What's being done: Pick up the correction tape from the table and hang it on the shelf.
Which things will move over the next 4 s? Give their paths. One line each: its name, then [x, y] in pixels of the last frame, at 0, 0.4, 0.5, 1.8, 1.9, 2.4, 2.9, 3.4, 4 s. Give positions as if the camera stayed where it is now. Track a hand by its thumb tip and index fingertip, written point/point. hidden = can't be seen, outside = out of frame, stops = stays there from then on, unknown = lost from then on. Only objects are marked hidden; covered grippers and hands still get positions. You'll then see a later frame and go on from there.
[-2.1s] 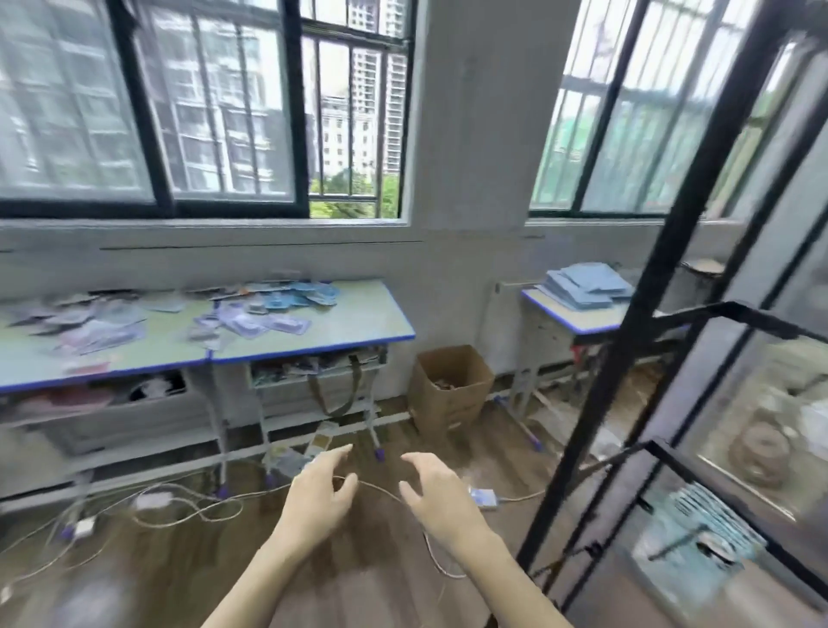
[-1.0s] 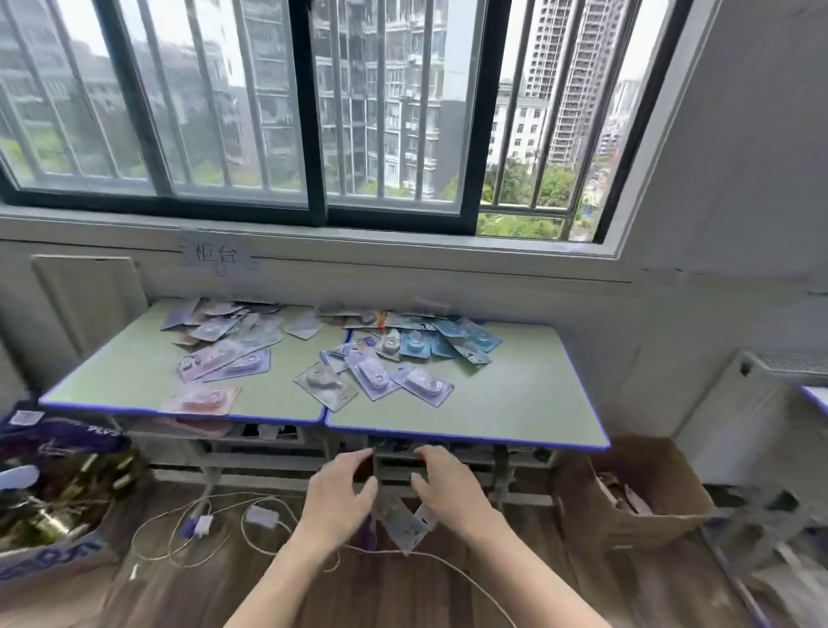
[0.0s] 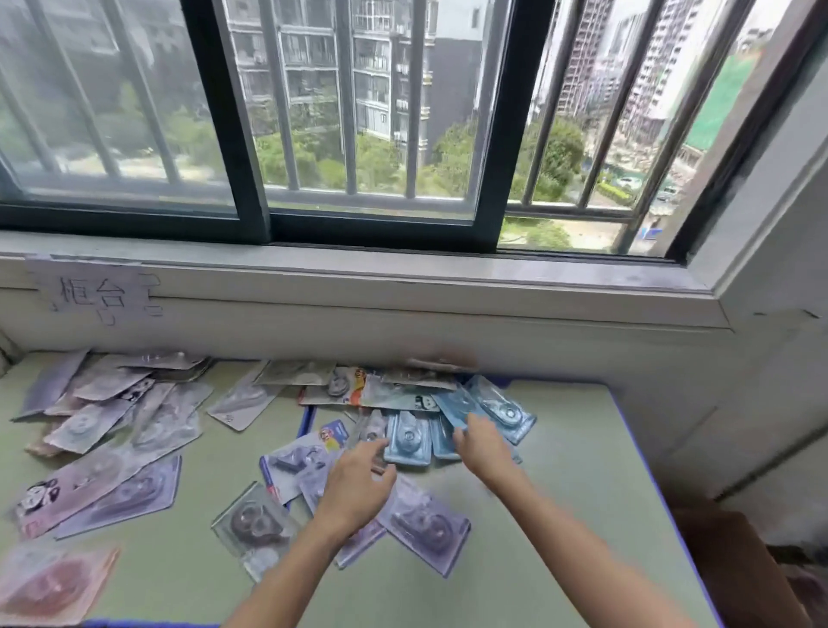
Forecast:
blue correction tape pack: [457, 407] [453, 407] [455, 413] [377, 375] [367, 380] [366, 393] [385, 383] [330, 406] [361, 408]
blue correction tape pack: [502, 409] [502, 409] [502, 409] [496, 405] [493, 405] [539, 407] [423, 382] [364, 405] [397, 418]
green panda correction tape pack: [489, 448] [489, 448] [489, 448] [489, 448] [489, 448] [489, 448] [486, 445] [484, 443] [534, 425]
left hand: [392, 467]/[390, 440] [365, 403]/[365, 385] [368, 398]/[368, 381] [381, 382]/[369, 377] [371, 386]/[359, 383] [371, 398]/[359, 397] [406, 382]/[401, 382] [367, 410]/[353, 407] [397, 425]/[382, 419]
right hand: [461, 429]/[468, 430] [455, 402]/[477, 402] [450, 408]/[479, 404] [500, 402]/[512, 388] [495, 410]/[515, 397] [534, 417]/[557, 415] [435, 395]/[442, 381] [476, 462]/[481, 472] [561, 441]/[562, 443]

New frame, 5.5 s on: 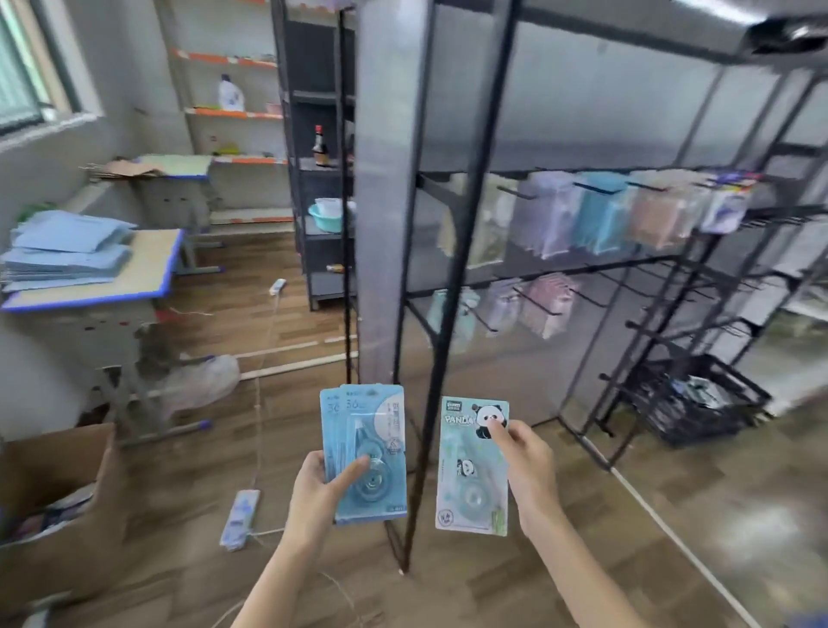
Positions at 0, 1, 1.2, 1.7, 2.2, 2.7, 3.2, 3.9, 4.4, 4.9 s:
blue correction tape pack: [331, 447] [557, 327] [538, 316] [503, 340] [494, 388] [479, 372] [493, 353] [542, 300] [575, 294] [588, 281]
blue correction tape pack: [373, 452] [588, 333] [566, 321] [528, 338] [520, 377] [505, 359] [520, 343] [567, 301] [643, 247] [645, 232]
green panda correction tape pack: [474, 465] [670, 369] [636, 345] [584, 333] [533, 359] [492, 358] [474, 328] [473, 320] stops
left hand: [372, 462]/[349, 461] [593, 336]/[565, 340] [571, 324]/[546, 326] [530, 344]/[507, 346] [521, 386]/[496, 392] [508, 366]/[481, 376] [533, 346]/[486, 362] [581, 302]/[537, 310] [574, 294]/[568, 298] [595, 278]/[577, 286]
right hand: [491, 420]/[498, 444] [684, 342]/[683, 356] [646, 319]/[643, 328] [585, 305]/[590, 315] [530, 327]/[534, 335] [493, 327]/[492, 336] [469, 307]/[490, 315] [574, 264]/[566, 273] [669, 216]/[665, 215] [668, 192]/[662, 192]

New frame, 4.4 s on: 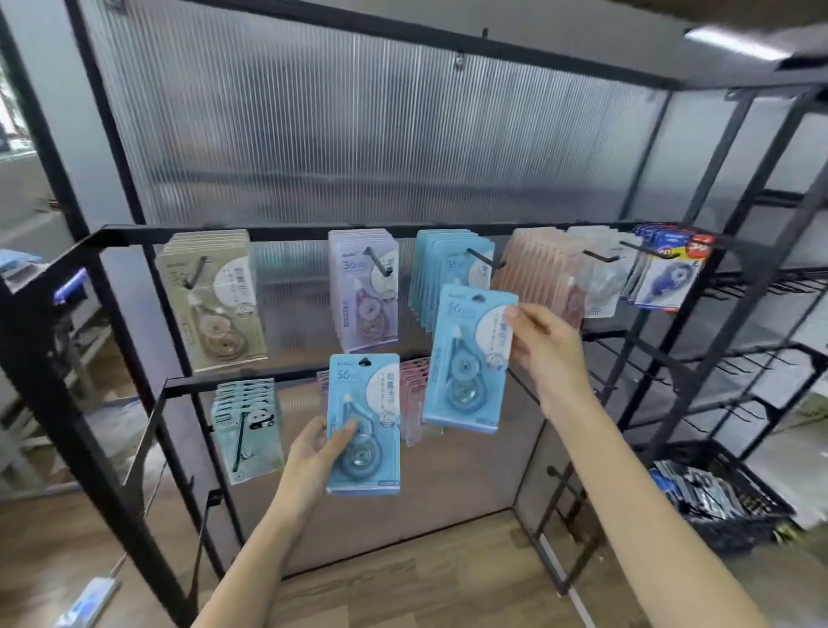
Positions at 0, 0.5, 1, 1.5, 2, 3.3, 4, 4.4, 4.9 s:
blue correction tape pack: [364, 423] [384, 405] [401, 397] [473, 330] [507, 327] hidden hidden hidden hidden
blue correction tape pack: [470, 359] [497, 327] [468, 299] [506, 250] [506, 250] hidden hidden hidden hidden
left hand: [356, 427]/[353, 428] [386, 405]/[374, 409] [398, 401]/[389, 401] [470, 344]/[454, 341] [404, 294]/[390, 258] outside unknown
right hand: [507, 312]/[501, 311] [523, 270]/[518, 269] [502, 256]/[506, 263] [515, 289]/[498, 304] [532, 278]/[527, 291] outside/[61, 624] unknown

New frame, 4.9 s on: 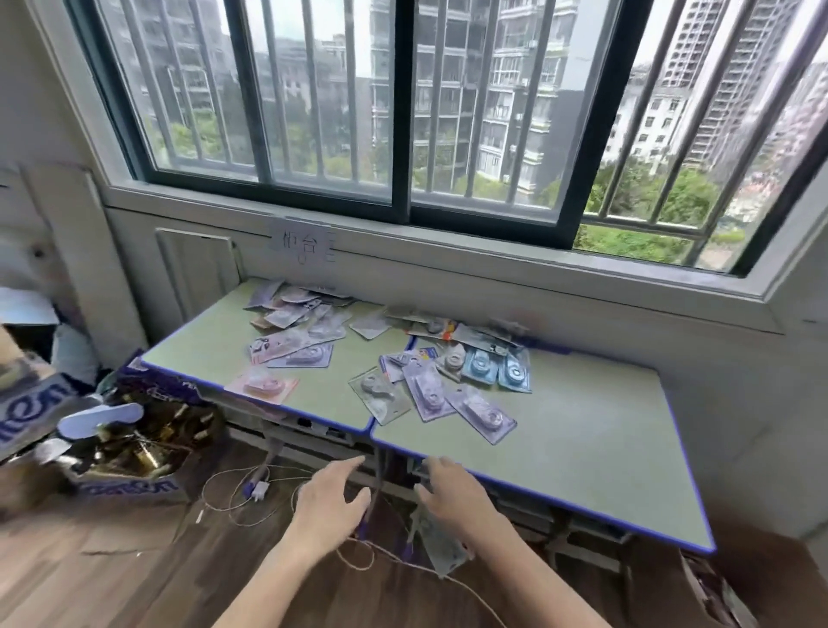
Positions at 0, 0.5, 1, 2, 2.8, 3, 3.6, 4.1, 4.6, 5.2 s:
purple correction tape pack: [427, 390] [427, 390] [427, 390] [367, 302] [269, 288] [266, 287] [268, 273] [218, 276] [255, 277] [404, 305]
purple correction tape pack: hidden [327, 289] [327, 289] [327, 289] [324, 287] [332, 285] [286, 273] [238, 283] [270, 282] [409, 306]
purple panda correction tape pack: hidden [301, 295] [301, 295] [301, 295] [301, 295] [301, 295] [301, 295] [301, 291] [330, 289] [483, 345]
left hand: [365, 487]/[361, 453] [360, 375]/[361, 360] [358, 344]/[361, 335] [363, 301]/[362, 296] [267, 281]/[265, 283] [265, 279]/[265, 279] [277, 264]/[274, 275] [235, 284]/[231, 281] [268, 284]/[265, 282] [406, 311]/[408, 309]
right hand: [418, 482]/[425, 468] [410, 391]/[416, 387] [424, 381]/[423, 353] [378, 277]/[380, 280] [343, 300]/[343, 297] [349, 295]/[351, 295] [312, 259]/[308, 260] [299, 288]/[318, 304] [322, 297]/[337, 306] [467, 361]/[479, 361]

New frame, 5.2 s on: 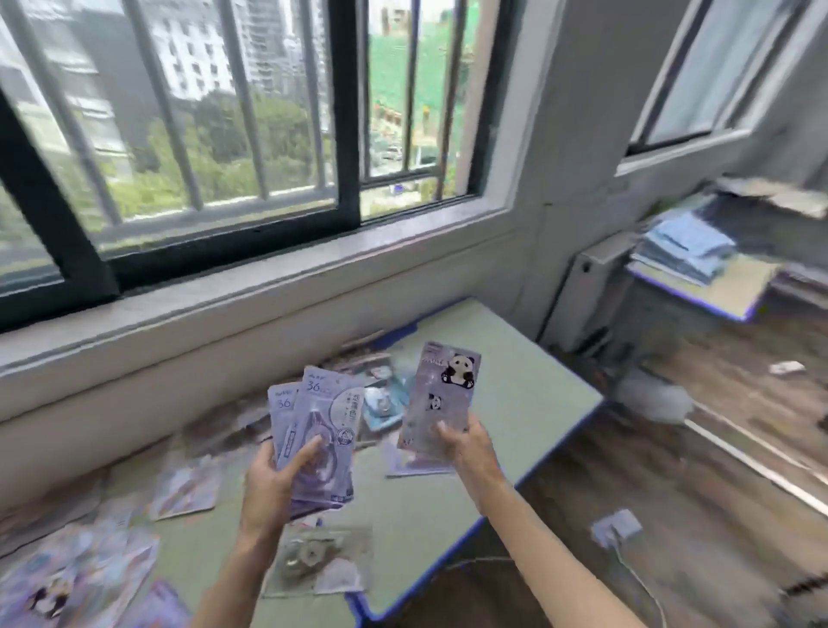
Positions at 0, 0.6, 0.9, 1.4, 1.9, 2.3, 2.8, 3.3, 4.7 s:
purple correction tape pack: [283, 430] [710, 456] outside outside outside hidden hidden outside hidden
purple correction tape pack: [326, 435] [802, 498] outside outside hidden hidden hidden hidden hidden
purple panda correction tape pack: [440, 400] outside outside outside hidden hidden hidden hidden outside
left hand: [323, 444]/[315, 436] [762, 509]/[717, 494] outside outside unknown
right hand: [435, 430]/[437, 418] outside outside outside unknown

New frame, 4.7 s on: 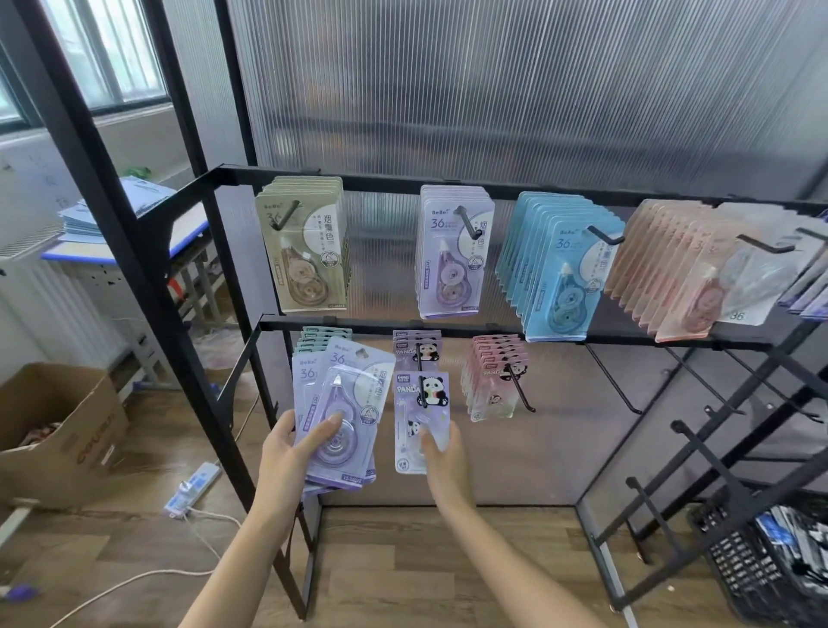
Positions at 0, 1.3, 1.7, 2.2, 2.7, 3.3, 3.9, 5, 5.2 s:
purple correction tape pack: [305, 404] [370, 360] [358, 370] [358, 360] [402, 332] [478, 309] [459, 266] hidden hidden
purple correction tape pack: [347, 412] [414, 371] [466, 300] [449, 271] [454, 208] [454, 208] hidden hidden hidden
purple panda correction tape pack: [422, 421] hidden [414, 376] [414, 376] [414, 376] [414, 376] [414, 376] hidden hidden
left hand: [348, 421]/[330, 411] [411, 385]/[395, 365] [344, 360]/[356, 352] [350, 346]/[357, 343] [385, 320]/[393, 322] [308, 246]/[290, 203] [294, 282]/[266, 223] outside outside
right hand: [423, 425]/[440, 416] [456, 338]/[456, 341] [508, 259]/[509, 253] [481, 241]/[484, 245] [447, 280]/[426, 300] [496, 252]/[495, 291] [472, 266]/[491, 294] outside outside

